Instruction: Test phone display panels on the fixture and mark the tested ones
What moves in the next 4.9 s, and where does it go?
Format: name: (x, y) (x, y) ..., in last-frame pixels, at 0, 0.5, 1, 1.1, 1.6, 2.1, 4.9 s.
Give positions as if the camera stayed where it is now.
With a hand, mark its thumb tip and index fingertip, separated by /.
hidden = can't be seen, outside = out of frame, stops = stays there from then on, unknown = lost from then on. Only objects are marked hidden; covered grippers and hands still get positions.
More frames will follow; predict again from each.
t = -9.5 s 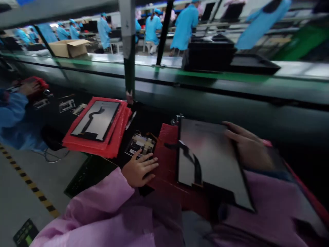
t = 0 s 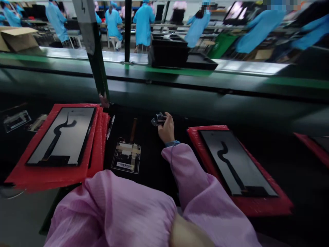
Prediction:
display panel with black flex cable: (64, 135) (64, 135) (64, 135) (64, 135) (64, 135) (64, 135) (56, 137)
display panel on red sleeve: (235, 162) (235, 162) (235, 162) (235, 162) (240, 161) (200, 167) (169, 172)

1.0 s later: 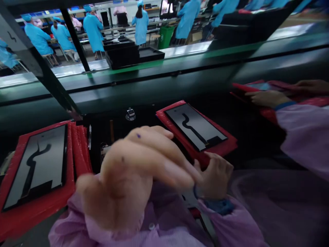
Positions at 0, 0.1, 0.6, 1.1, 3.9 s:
display panel with black flex cable: (38, 165) (38, 165) (38, 165) (38, 165) (31, 172)
stack of panels in red sleeves: (44, 173) (44, 173) (44, 173) (44, 173) (49, 178)
display panel on red sleeve: (194, 126) (194, 126) (195, 127) (171, 143) (152, 158)
left hand: (107, 144)/(162, 171) (126, 127)/(177, 139) (192, 144)/(186, 148) (165, 157)/(156, 154) (3, 213)/(37, 197)
right hand: (196, 160)/(200, 153) (201, 158)/(203, 155) (195, 155)/(190, 156) (197, 166)/(198, 155) (65, 207)/(70, 178)

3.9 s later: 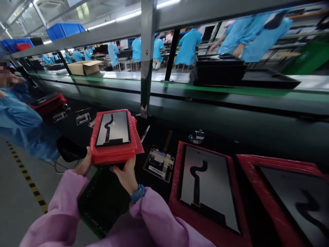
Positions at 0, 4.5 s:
display panel with black flex cable: (113, 128) (114, 83)
stack of panels in red sleeves: (115, 139) (116, 89)
left hand: (91, 141)/(102, 145) (119, 102)/(118, 103)
right hand: (114, 163)/(124, 147) (124, 113)/(126, 109)

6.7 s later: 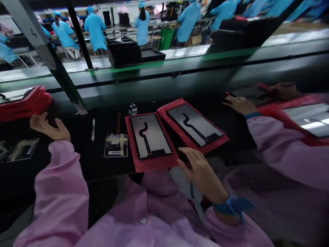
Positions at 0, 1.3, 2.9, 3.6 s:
blue marker pen: hidden hidden (213, 136) (171, 144)
blue pen cap: hidden hidden (143, 163) (143, 156)
left hand: (60, 121)/(47, 114) (148, 160)/(148, 152) (144, 162)/(145, 163) (144, 155)/(143, 157)
right hand: (178, 159)/(177, 149) (167, 124)/(167, 122) (194, 131)/(186, 133) (157, 142)/(164, 149)

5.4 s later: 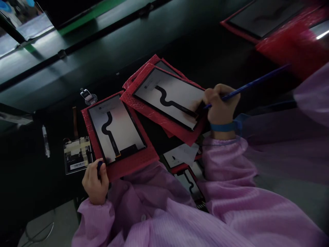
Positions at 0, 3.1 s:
blue marker pen: (242, 89) (33, 161)
left hand: (103, 164)/(103, 161) (51, 158)/(47, 155)
right hand: (199, 88)/(213, 103) (179, 157)/(175, 151)

